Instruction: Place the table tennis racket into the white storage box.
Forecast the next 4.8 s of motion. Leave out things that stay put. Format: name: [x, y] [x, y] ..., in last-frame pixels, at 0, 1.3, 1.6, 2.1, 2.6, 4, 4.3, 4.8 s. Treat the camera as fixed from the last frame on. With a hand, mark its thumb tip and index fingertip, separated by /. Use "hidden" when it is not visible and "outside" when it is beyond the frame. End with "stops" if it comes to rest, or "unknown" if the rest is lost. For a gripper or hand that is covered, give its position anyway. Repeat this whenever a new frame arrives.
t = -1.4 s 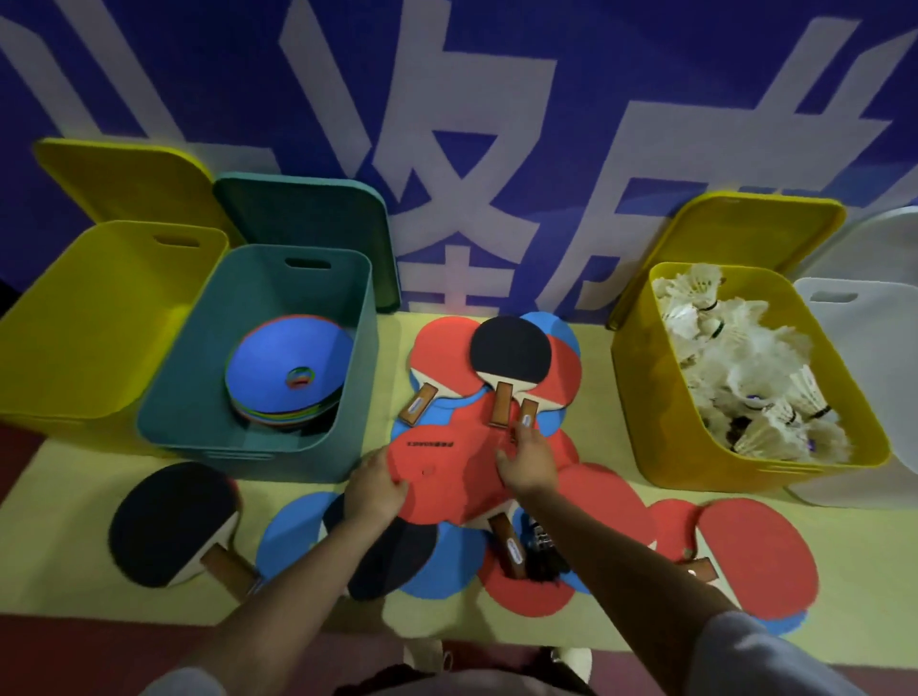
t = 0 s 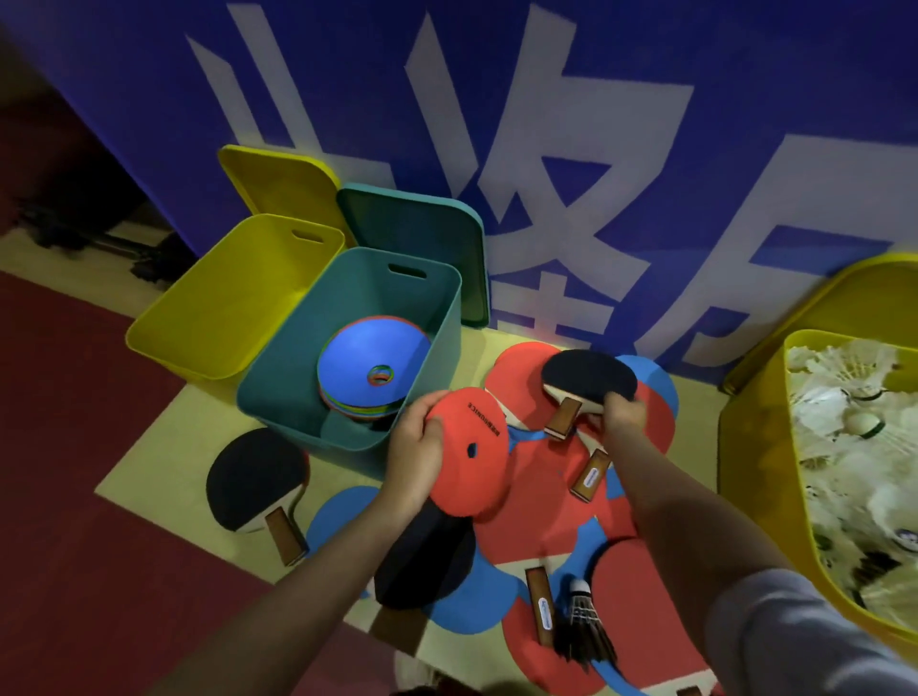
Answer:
red flat marker disc: [468, 451] [308, 332] [300, 335] [255, 337] stops
black table tennis racket: [587, 382] [355, 338] [364, 336] [396, 335] [619, 376] outside outside outside
left hand: [435, 420]/[452, 394] [257, 316]/[261, 301] [249, 328]/[254, 322] [264, 309]/[261, 295] [509, 302]/[527, 294] [791, 402]/[784, 372] [666, 417]/[673, 396] [468, 455]/[482, 441]
right hand: [605, 397]/[612, 395] [392, 331]/[418, 321] [405, 329]/[431, 318] [440, 333]/[470, 320] [682, 387]/[725, 380] outside outside [622, 483]/[624, 483]

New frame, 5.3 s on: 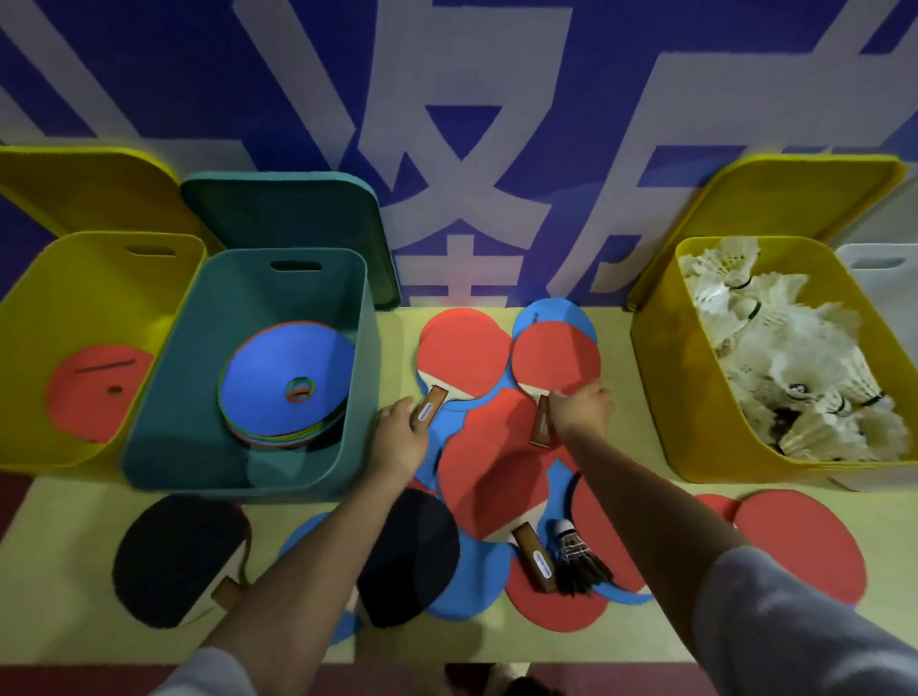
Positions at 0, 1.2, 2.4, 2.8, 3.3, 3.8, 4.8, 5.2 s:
red table tennis racket: [462, 356] [476, 333] [853, 276] [831, 285] outside [913, 324] [861, 355] [917, 367]
red table tennis racket: [554, 363] [557, 342] outside [848, 355] outside outside hidden hidden
left hand: [422, 422]/[408, 407] [460, 313]/[436, 305] [837, 251]/[800, 227] [817, 265]/[784, 240] [912, 256]/[879, 227] [840, 244]/[834, 221] [741, 309]/[688, 291] [759, 331]/[701, 320]
right hand: [556, 393]/[602, 387] [581, 342]/[612, 318] outside [875, 364]/[871, 341] outside outside [905, 327]/[906, 313] outside

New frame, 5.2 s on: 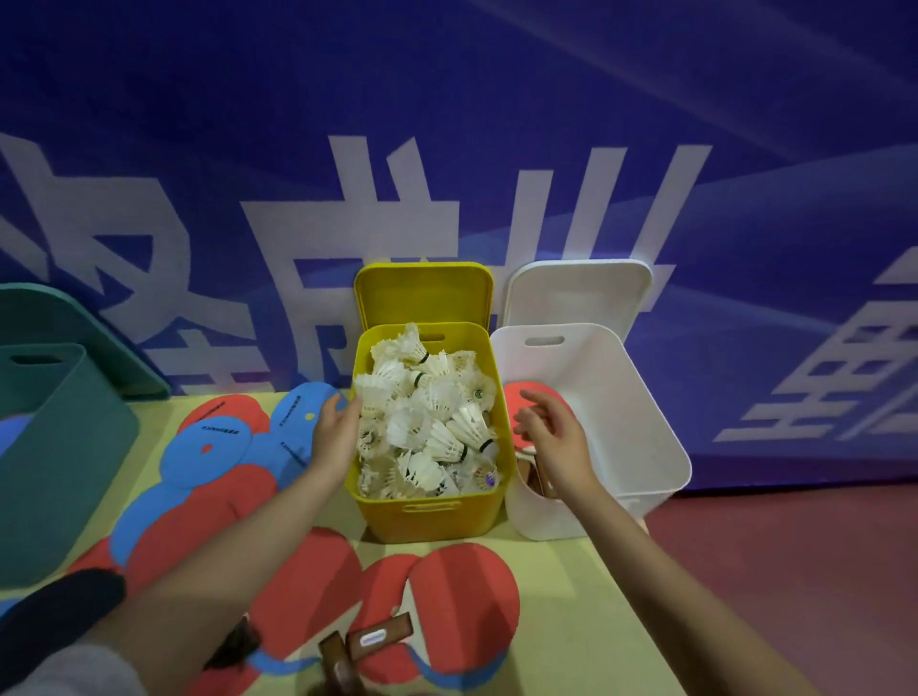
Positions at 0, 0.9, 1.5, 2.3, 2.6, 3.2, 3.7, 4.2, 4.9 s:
red table tennis racket: [307, 591] [317, 595] [326, 573] [304, 477] [369, 423] [449, 373] [483, 366] [529, 361] [547, 405]
red table tennis racket: [459, 608] [457, 610] [449, 593] [442, 538] [573, 417] [577, 387] [537, 406] [541, 423] hidden
left hand: [358, 394]/[339, 389] [288, 577]/[275, 568] [306, 547]/[289, 514] [246, 448]/[238, 414] [311, 391]/[303, 364] [403, 350]/[390, 330] [446, 343]/[429, 326] [497, 330]/[483, 315] [504, 399]/[494, 367]
right hand: [522, 411]/[519, 394] [479, 633]/[499, 650] [473, 595]/[524, 574] [492, 510]/[514, 478] [625, 400]/[644, 386] [584, 354]/[586, 334] [536, 384]/[531, 364] [547, 351]/[541, 347] [570, 396]/[589, 385]

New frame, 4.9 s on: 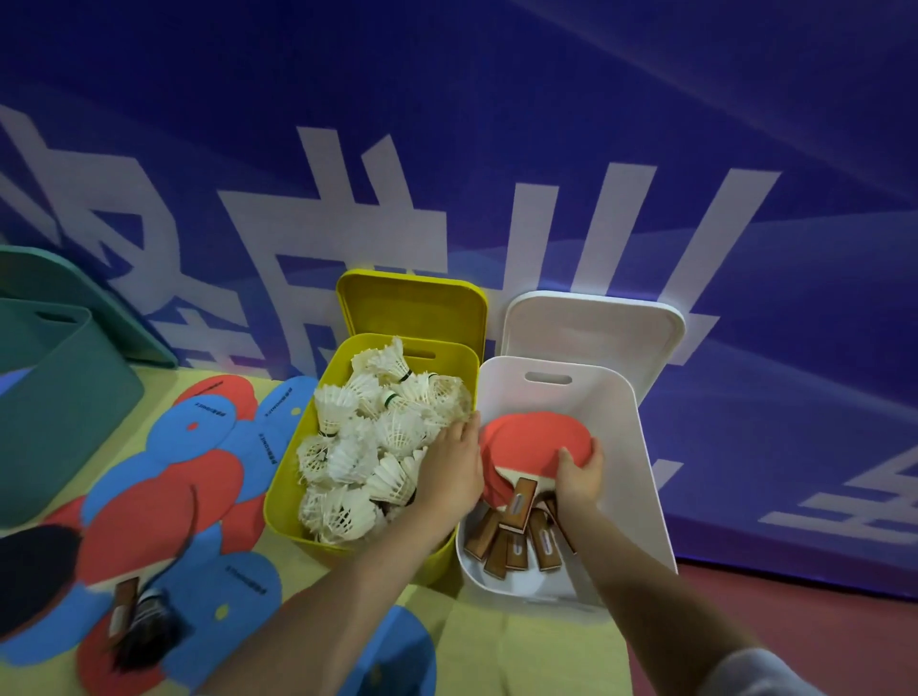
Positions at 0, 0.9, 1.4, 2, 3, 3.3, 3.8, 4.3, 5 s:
red table tennis racket: [536, 452] [529, 455] [504, 465] stops
red table tennis racket: [136, 534] [136, 534] [136, 534] [136, 534] [148, 529] [147, 530] [138, 495] [262, 428] [574, 458]
black shuttlecock: [146, 631] [146, 631] [146, 631] [142, 632] [233, 455] [297, 476] [300, 484] [303, 492] [303, 492]
left hand: [474, 443]/[472, 403] [481, 440]/[478, 406] [297, 390]/[318, 378] [55, 574]/[82, 558] [125, 548]/[110, 520] [131, 547]/[104, 514] [96, 465]/[104, 442] [198, 390]/[208, 358] [476, 469]/[471, 436]
right hand: [562, 449]/[591, 438] [542, 457]/[574, 439] [367, 433]/[348, 412] [126, 610]/[185, 580] [227, 463]/[250, 431] [291, 467]/[321, 455] [229, 446]/[258, 422] [289, 414]/[312, 387] [607, 449]/[628, 430]

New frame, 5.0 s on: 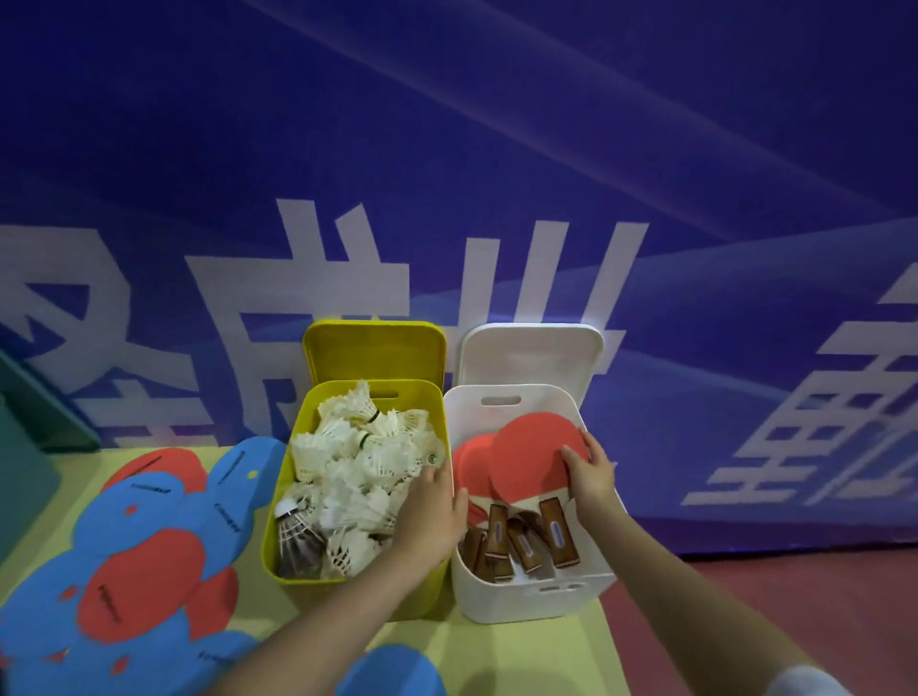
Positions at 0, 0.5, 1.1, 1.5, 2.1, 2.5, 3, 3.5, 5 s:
red table tennis racket: [538, 461] [495, 474] stops
left hand: [462, 482]/[451, 455] [459, 493]/[448, 454] [456, 489]/[459, 461] [338, 482]/[353, 446] [83, 694]/[98, 661] outside outside outside outside
right hand: [565, 446]/[577, 428] [526, 460]/[536, 451] [509, 460]/[500, 444] [409, 468]/[395, 458] [209, 694]/[217, 674] outside/[207, 679] outside outside outside/[39, 679]

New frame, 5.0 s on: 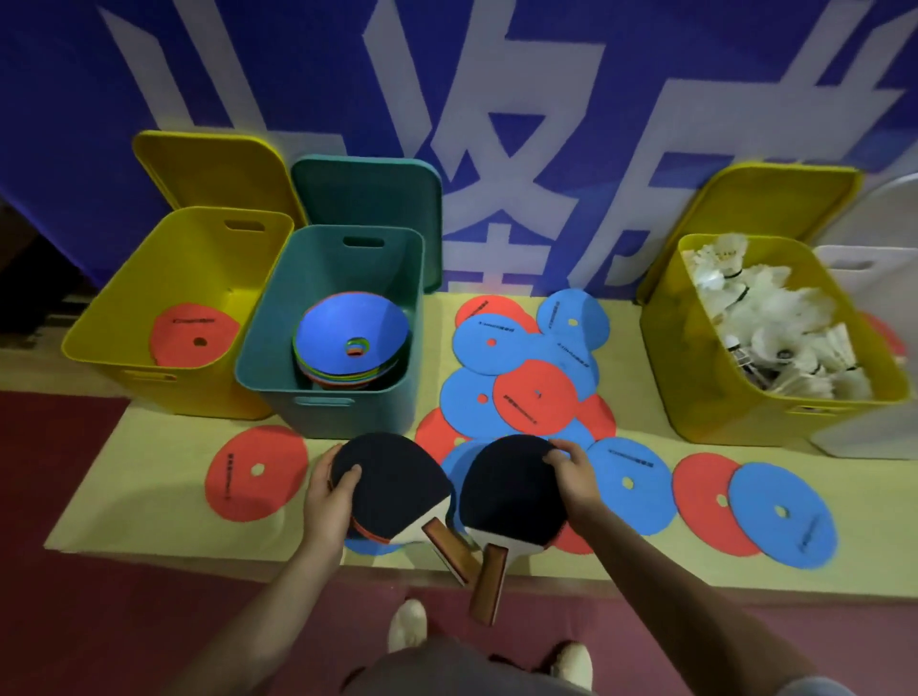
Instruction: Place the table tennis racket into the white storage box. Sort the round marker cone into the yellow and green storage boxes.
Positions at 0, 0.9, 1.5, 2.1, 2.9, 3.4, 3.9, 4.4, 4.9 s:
black table tennis racket: [393, 491] [796, 233] outside outside outside [894, 320] outside hidden hidden
black table tennis racket: [514, 497] [872, 271] outside [857, 320] [832, 321] [817, 322] hidden hidden hidden
left hand: [356, 468]/[348, 447] [732, 191]/[736, 156] [871, 180]/[860, 152] [831, 241]/[814, 220] [885, 271]/[882, 247] [716, 322]/[687, 310] [627, 348]/[621, 342] [381, 491]/[356, 485] [364, 512]/[324, 494]
right hand: [548, 456]/[544, 445] outside outside [899, 289]/[884, 281] outside [887, 315]/[892, 303] [762, 300]/[746, 282] [502, 480]/[504, 448] [489, 475]/[489, 432]

